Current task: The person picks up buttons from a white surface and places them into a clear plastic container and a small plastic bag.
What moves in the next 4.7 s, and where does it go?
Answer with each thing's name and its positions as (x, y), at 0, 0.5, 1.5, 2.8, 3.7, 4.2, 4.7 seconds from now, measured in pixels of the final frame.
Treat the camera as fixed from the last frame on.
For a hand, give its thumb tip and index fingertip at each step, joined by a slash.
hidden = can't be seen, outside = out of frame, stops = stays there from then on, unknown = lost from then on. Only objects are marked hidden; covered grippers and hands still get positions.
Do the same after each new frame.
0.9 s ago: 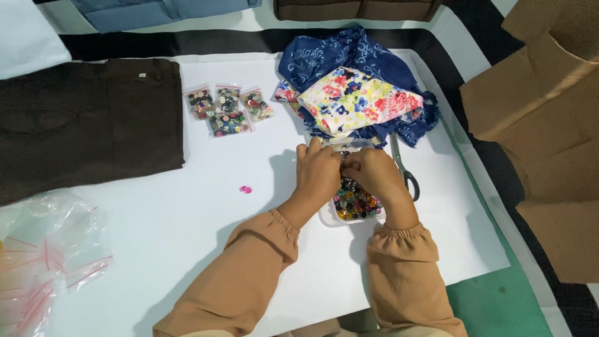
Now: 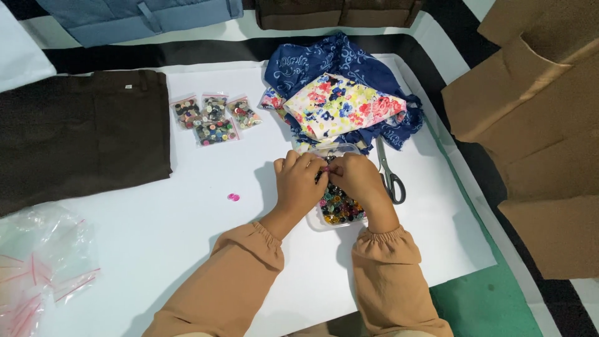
small pink button: hidden (302, 180) (232, 210) (233, 209) (233, 209) (233, 209) hidden
small pink button: (325, 168) (314, 158) (236, 202) stops
small pink button: hidden hidden hidden hidden hidden (313, 165) (220, 206)
small pink button: hidden hidden hidden hidden (336, 161) (334, 163) (249, 204)
left hand: (325, 171)/(323, 167) (300, 185)/(300, 179) (231, 210)/(230, 208) (319, 165)/(321, 168) (322, 165)/(326, 166) (314, 171)/(318, 161) (226, 207)/(227, 203)
right hand: (333, 178)/(330, 172) (320, 165)/(318, 156) (240, 207)/(235, 200) (332, 175)/(331, 171) (335, 175)/(334, 171) (337, 166)/(332, 160) (252, 204)/(248, 207)

